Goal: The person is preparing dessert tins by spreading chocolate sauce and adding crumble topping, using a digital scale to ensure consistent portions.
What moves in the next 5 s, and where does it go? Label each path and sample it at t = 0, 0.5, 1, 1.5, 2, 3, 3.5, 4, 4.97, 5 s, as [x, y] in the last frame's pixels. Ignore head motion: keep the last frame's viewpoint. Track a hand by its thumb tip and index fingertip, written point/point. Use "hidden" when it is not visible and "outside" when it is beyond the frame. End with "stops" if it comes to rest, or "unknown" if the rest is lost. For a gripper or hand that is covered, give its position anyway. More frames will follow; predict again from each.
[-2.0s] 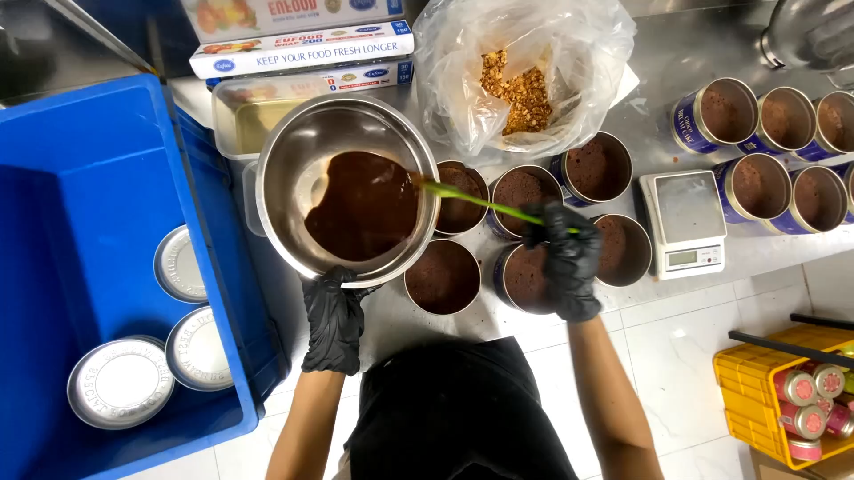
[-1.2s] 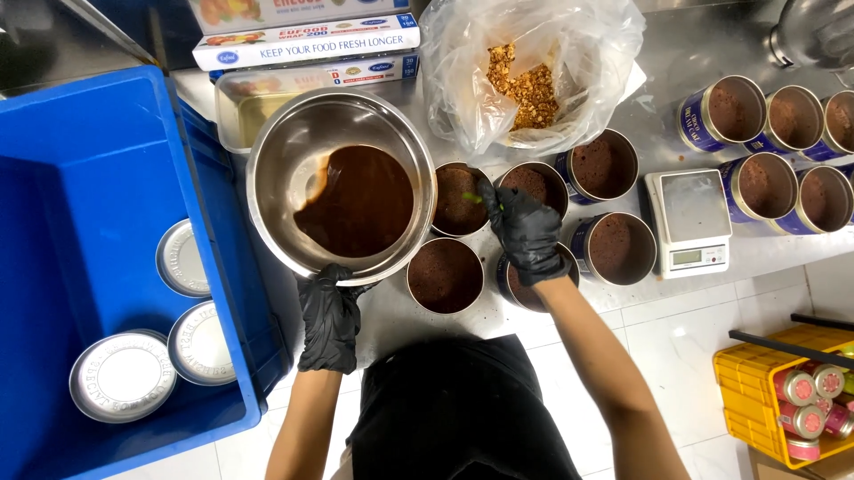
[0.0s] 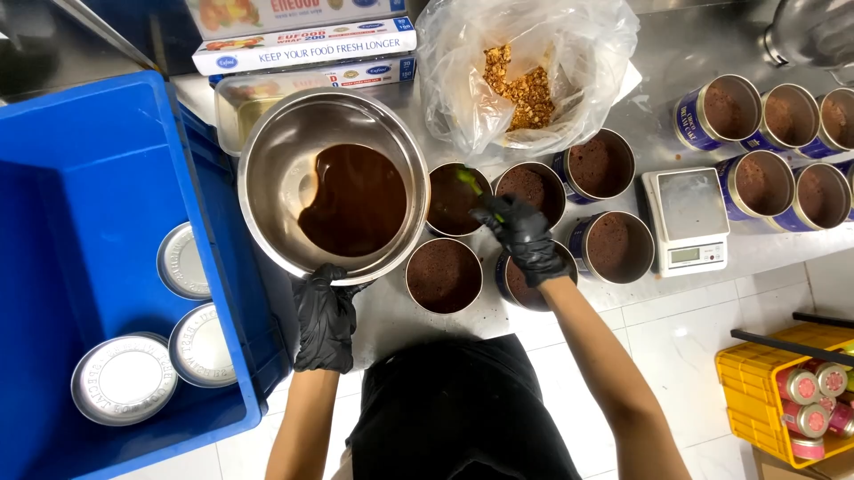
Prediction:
steel bowl of chocolate sauce: [334, 185] [335, 186] [348, 190] [329, 189] [322, 192] [331, 189] [335, 190] [338, 192] [334, 325] [337, 326]
green plastic spoon: [483, 197] [519, 210] [448, 229] [493, 206] [471, 205] [487, 198] [482, 206] [490, 209] [403, 338] [402, 338]
left hand: [334, 270]/[335, 270] [331, 270]/[335, 271] [339, 272]/[341, 270] [328, 272]/[329, 270] [325, 275]/[324, 276] [325, 272]/[326, 274] [329, 272]/[329, 276] [330, 279]/[329, 275] [302, 379]/[302, 365] [303, 380]/[304, 366]
right hand: [477, 217]/[478, 203] [535, 231]/[534, 215] [466, 253]/[465, 234] [503, 224]/[502, 211] [470, 230]/[471, 215] [495, 216]/[491, 208] [491, 221]/[486, 212] [494, 214]/[490, 208] [402, 342]/[388, 324] [392, 347]/[380, 327]

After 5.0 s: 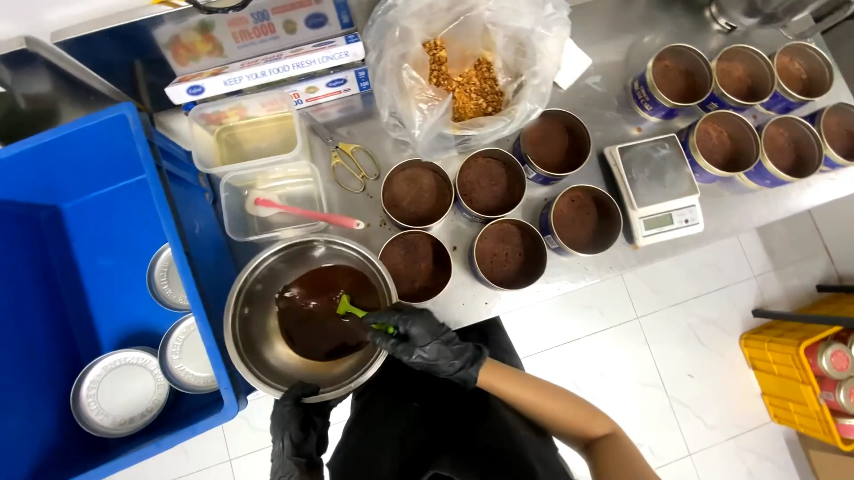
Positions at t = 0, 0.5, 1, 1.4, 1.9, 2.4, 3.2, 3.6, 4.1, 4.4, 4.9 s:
steel bowl of chocolate sauce: [312, 317] [308, 316] [314, 285] stops
green plastic spoon: [366, 316] [359, 329] [394, 287] stops
purple tin of chocolate cake: [722, 144] [722, 144] [722, 144] [722, 144] [615, 129] [632, 125] [632, 159] [600, 168] [603, 178] [636, 140] [572, 172]
left hand: [308, 385]/[310, 372] [293, 390]/[294, 377] [369, 381]/[375, 369] [628, 230]/[624, 206] [601, 158]/[600, 169] [605, 164]/[589, 155] [590, 194]/[589, 197] [567, 200]/[568, 207] [580, 204]/[570, 203] [613, 159]/[598, 152] [556, 198]/[540, 195]
right hand: [377, 337]/[365, 319] [378, 372]/[364, 351] [565, 308]/[548, 288] [681, 271]/[666, 260] [755, 243]/[736, 232] [727, 207]/[709, 201] [723, 192]/[695, 186] [726, 209]/[707, 195] [708, 183]/[676, 182] [712, 165]/[679, 177] [649, 198]/[625, 198]

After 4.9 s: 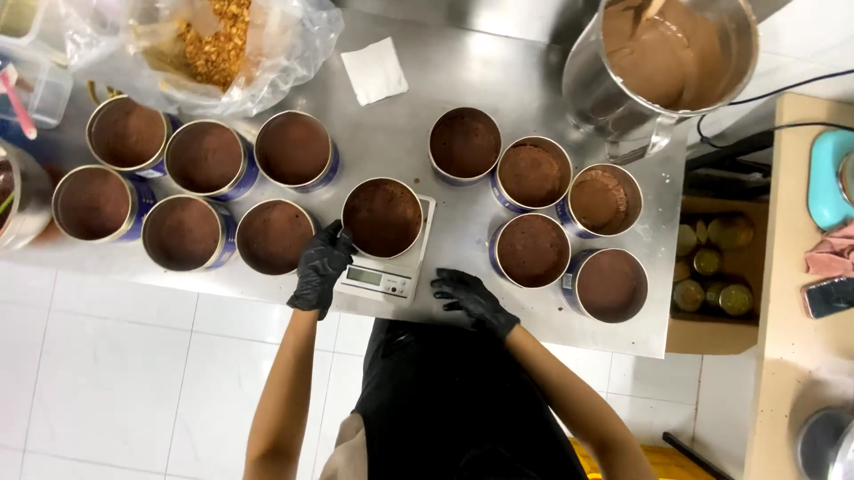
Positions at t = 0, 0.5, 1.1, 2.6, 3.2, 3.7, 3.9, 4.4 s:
purple tin of chocolate cake: [382, 219] [401, 222] [405, 206] [399, 221] [400, 220] [401, 220] [401, 220] [401, 210]
white digital scale: [386, 249] [403, 251] [410, 248] stops
left hand: [349, 236]/[346, 226] [365, 267]/[372, 262] [377, 221]/[382, 226] [367, 229]/[373, 238] [366, 229]/[372, 237] [347, 228]/[355, 238] [345, 231]/[353, 240] [371, 228]/[376, 231]
right hand: [446, 284]/[436, 272] [428, 286]/[444, 251] [438, 283]/[443, 254] [463, 269]/[455, 256] stops

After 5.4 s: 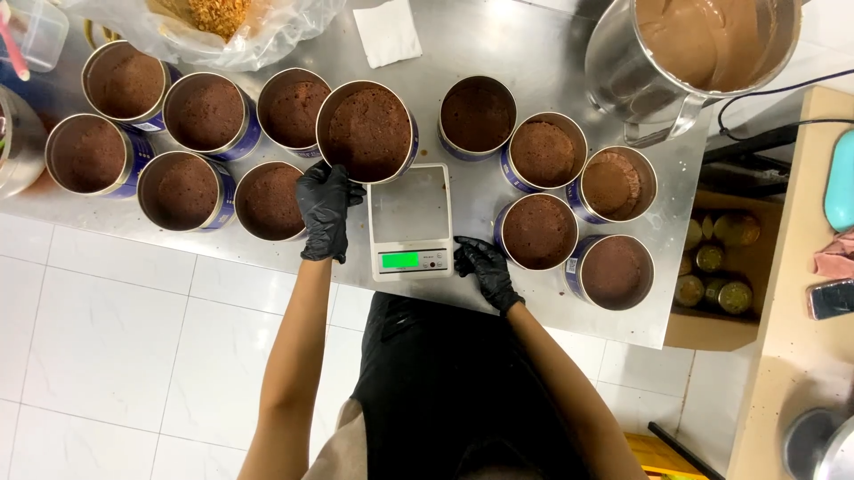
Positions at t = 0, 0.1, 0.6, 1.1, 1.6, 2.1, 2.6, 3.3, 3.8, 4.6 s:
purple tin of chocolate cake: [366, 132] [365, 132] [366, 134] [408, 197] [407, 182] stops
plastic bag of crumble in a bowl: [213, 19] [213, 19] [213, 19] [213, 19] [213, 19] [213, 19] outside outside outside outside
left hand: [340, 165]/[350, 169] [339, 165]/[350, 170] [339, 166]/[348, 172] [374, 210]/[377, 214] [364, 195]/[367, 215] [289, 276]/[300, 279] [282, 324]/[292, 320] [255, 36]/[265, 36] [270, 33]/[285, 28] [368, 63]/[381, 60]
right hand: [466, 249]/[456, 240] [466, 249]/[456, 239] [466, 249]/[456, 239] [465, 249]/[456, 240] [466, 250]/[456, 240] [470, 248]/[458, 239] [476, 240]/[464, 231] [454, 308]/[460, 308] [448, 338]/[459, 334] [445, 323]/[458, 318]

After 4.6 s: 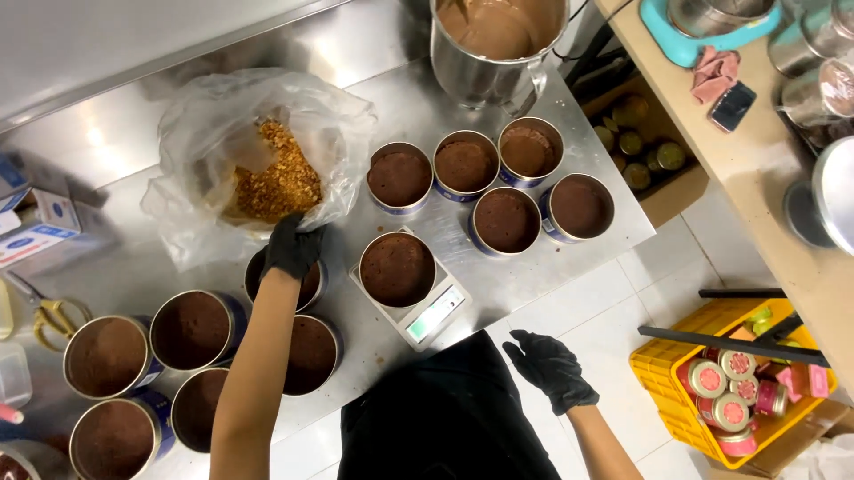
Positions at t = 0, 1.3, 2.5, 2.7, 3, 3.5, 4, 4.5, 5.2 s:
plastic bag of crumble in a bowl: [263, 160] [301, 154] stops
smartphone: [731, 105] [731, 105] [657, 147] [665, 140] [650, 110] [638, 103] [663, 103] [658, 85] [669, 82]
left hand: [299, 211]/[307, 201] [503, 327]/[505, 303] unknown
right hand: [512, 346]/[517, 334] [617, 271]/[593, 272] [634, 153]/[672, 156] [646, 149]/[668, 152] [639, 141]/[671, 98] [660, 138]/[685, 68] [693, 133]/[698, 83] [666, 106]/[673, 67] [692, 101]/[680, 66]

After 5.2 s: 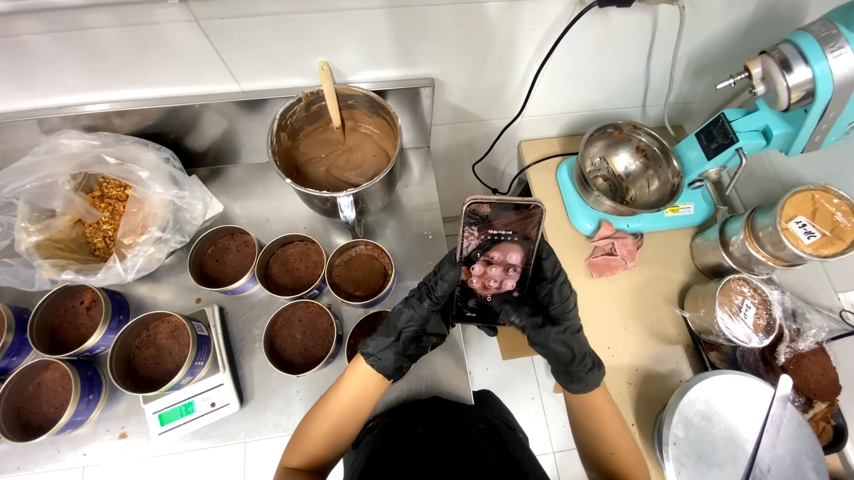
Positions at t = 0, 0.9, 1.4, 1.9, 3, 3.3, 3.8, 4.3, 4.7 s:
smartphone: [495, 260] [503, 312] [510, 343] [506, 332] [492, 321] stops
left hand: [455, 264]/[490, 250] [481, 360]/[489, 305] [486, 393]/[496, 339] [473, 393]/[483, 322] [460, 407]/[475, 321] stops
right hand: [500, 291]/[506, 248] [504, 355]/[503, 317] [501, 383]/[525, 325] [523, 381]/[545, 298] [522, 351]/[556, 306] [521, 351]/[553, 307] [523, 355]/[561, 306] [526, 355]/[565, 305] [527, 356]/[556, 306]

